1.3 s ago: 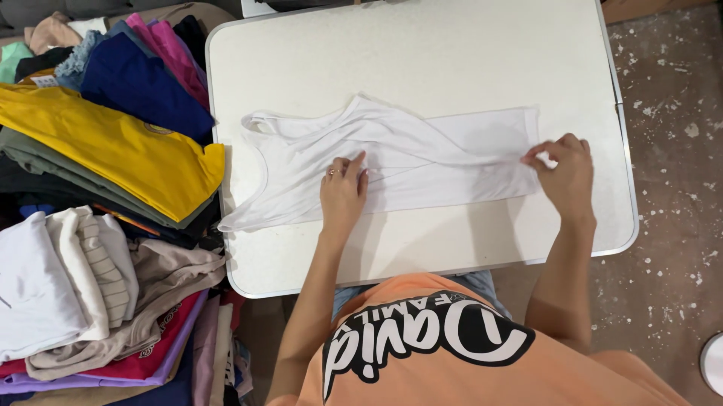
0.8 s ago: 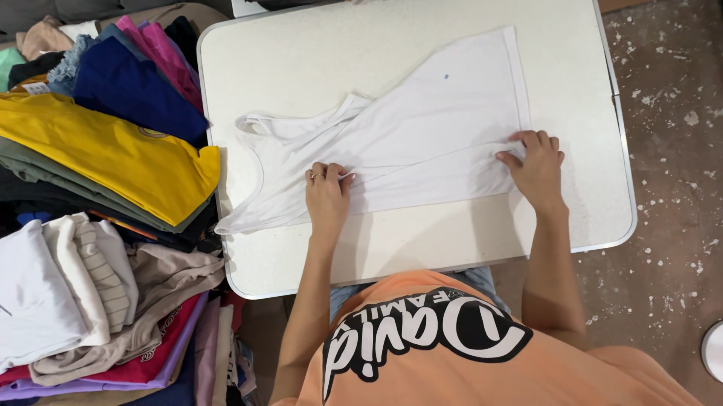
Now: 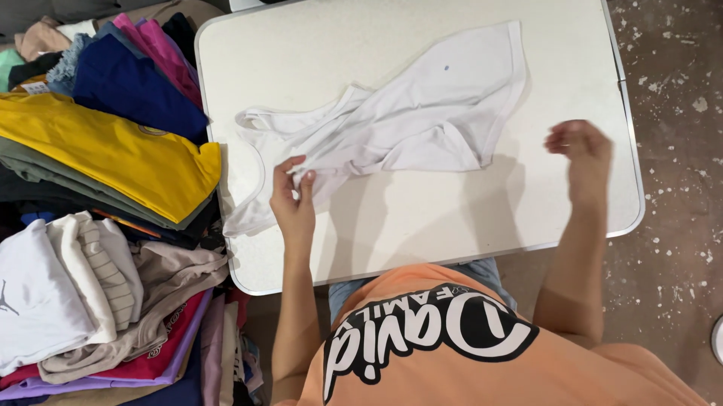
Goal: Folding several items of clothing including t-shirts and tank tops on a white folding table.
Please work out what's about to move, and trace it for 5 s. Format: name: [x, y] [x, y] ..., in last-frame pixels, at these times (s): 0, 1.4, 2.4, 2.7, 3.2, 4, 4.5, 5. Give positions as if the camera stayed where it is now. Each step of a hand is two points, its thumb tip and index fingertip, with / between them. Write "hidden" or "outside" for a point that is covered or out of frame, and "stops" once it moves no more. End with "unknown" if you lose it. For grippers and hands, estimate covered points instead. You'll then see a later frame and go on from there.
plain white tank top: [390, 126] [400, 154] [405, 163] [403, 167] [397, 157] [405, 155] [411, 160] [407, 160]
left hand: [308, 170]/[300, 163] [340, 250]/[348, 232] [341, 260]/[351, 246] [333, 261]/[347, 251] [296, 186]/[291, 169] [242, 230]/[243, 228] [271, 250]/[275, 239] [300, 237]/[294, 225]
right hand: [571, 122]/[554, 132] [556, 194]/[551, 190] [554, 222]/[549, 205] [565, 234]/[556, 217] [541, 137]/[537, 132] [558, 157]/[567, 146] [547, 188]/[557, 178] [534, 188]/[545, 186]

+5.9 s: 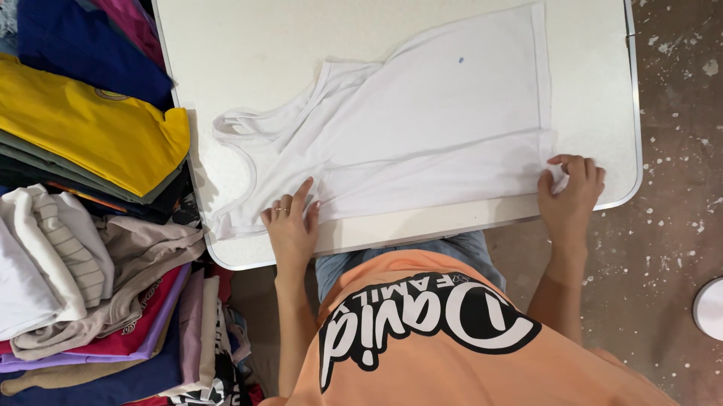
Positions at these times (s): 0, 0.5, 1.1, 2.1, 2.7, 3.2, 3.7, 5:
plain white tank top: [398, 135] [399, 137] [394, 150] [392, 156] [392, 178] [385, 169] [383, 173] [469, 157]
left hand: [315, 203]/[307, 182] [377, 196]/[379, 168] [330, 81]/[327, 67] [302, 108]/[300, 99] [308, 206]/[312, 196] [233, 130]/[213, 110] [196, 162]/[186, 156] [458, 144]/[441, 113]
right hand: [543, 174]/[548, 168] [474, 174]/[486, 143] [504, 51]/[503, 24] [491, 39]/[494, 22] [541, 176]/[534, 173] [513, 136]/[514, 119] [499, 140]/[510, 116] [620, 134]/[624, 124]

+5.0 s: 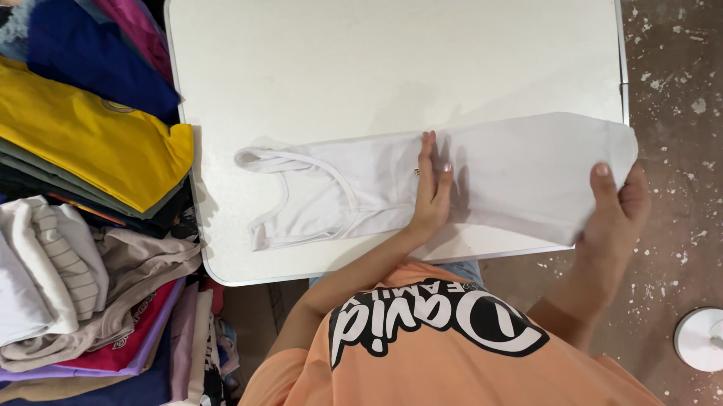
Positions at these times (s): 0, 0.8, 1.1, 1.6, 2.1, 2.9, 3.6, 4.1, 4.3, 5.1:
plain white tank top: [458, 180] [330, 202] [308, 197] [305, 194] [328, 190] [390, 153] [395, 152] [394, 151] [401, 150] outside
left hand: [447, 168]/[432, 137] [288, 205]/[283, 182] [231, 193]/[225, 172] [280, 190]/[269, 164] [310, 190]/[275, 162] [339, 117]/[357, 112] [366, 167]/[347, 129] [367, 170]/[354, 127] [369, 169]/[356, 123] outside
right hand: [599, 166]/[603, 157] [350, 235]/[337, 208] [374, 214]/[366, 192] [325, 201]/[321, 169] [374, 184]/[385, 145] [379, 275]/[342, 241] [414, 161]/[432, 154] [414, 172]/[414, 147] [428, 167]/[424, 133] outside

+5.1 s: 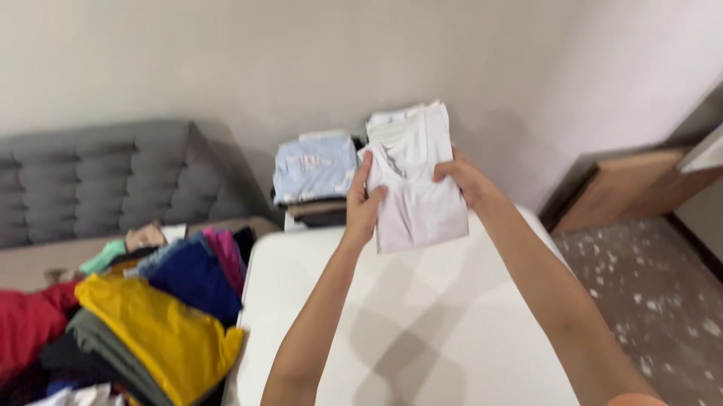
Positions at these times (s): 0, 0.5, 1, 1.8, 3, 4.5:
plain white tank top: [416, 186] [396, 136] [399, 137] [394, 132] hidden hidden
white shirt with gray Jumpman logo: [66, 398] [66, 398] [66, 398] [66, 398] [66, 398] outside
left hand: [383, 190]/[370, 156] [380, 152]/[363, 131] [385, 165]/[373, 132] [389, 184]/[381, 155] outside outside
right hand: [437, 178]/[426, 147] [418, 140]/[433, 125] [427, 149]/[433, 133] [392, 173]/[399, 147] outside outside

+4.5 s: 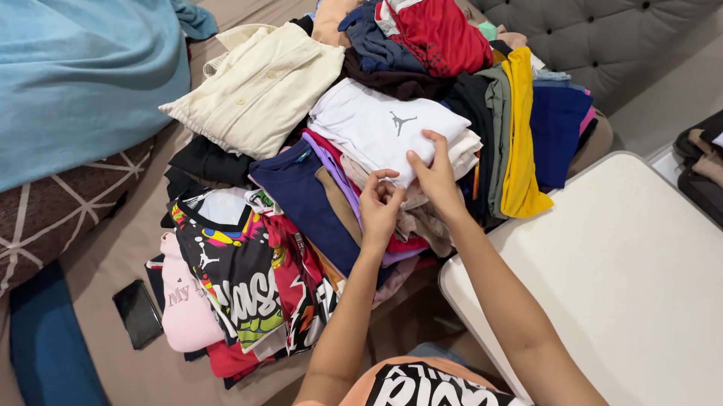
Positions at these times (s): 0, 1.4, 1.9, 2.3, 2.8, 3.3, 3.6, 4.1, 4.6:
white shirt with gray Jumpman logo: [384, 130] [598, 358] [628, 390] [448, 322] [458, 332] outside outside [604, 384] [596, 369]
left hand: [402, 188]/[397, 176] [539, 325]/[542, 315] outside unknown
right hand: [411, 155]/[420, 137] outside outside [531, 380]/[513, 354] outside/[609, 388] outside outside outside outside

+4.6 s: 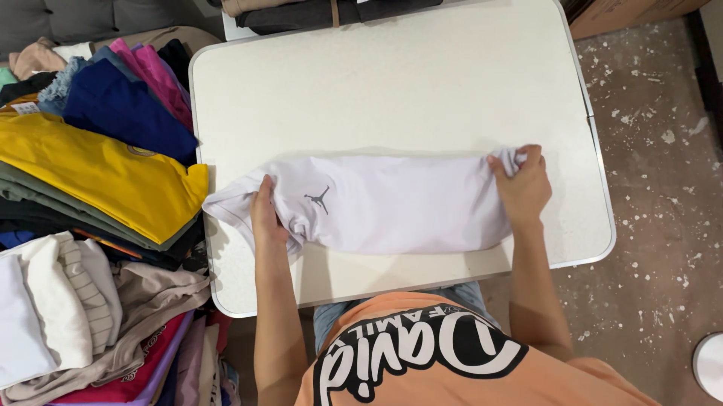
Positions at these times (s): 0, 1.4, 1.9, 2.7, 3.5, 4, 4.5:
white shirt with gray Jumpman logo: [378, 203] [387, 117] [388, 113] [377, 141] [389, 157] [417, 173] [408, 193]
left hand: [266, 179]/[276, 175] [353, 161]/[345, 137] [357, 157]/[353, 149] [357, 234]/[356, 229] [356, 246]/[351, 228] [239, 269]/[240, 251] [175, 284]/[193, 283]
right hand: [493, 158]/[517, 158] [512, 142]/[527, 123] [532, 120]/[533, 123] [515, 179]/[526, 176] [613, 196]/[600, 200] [708, 225]/[675, 204] [688, 253]/[682, 244]

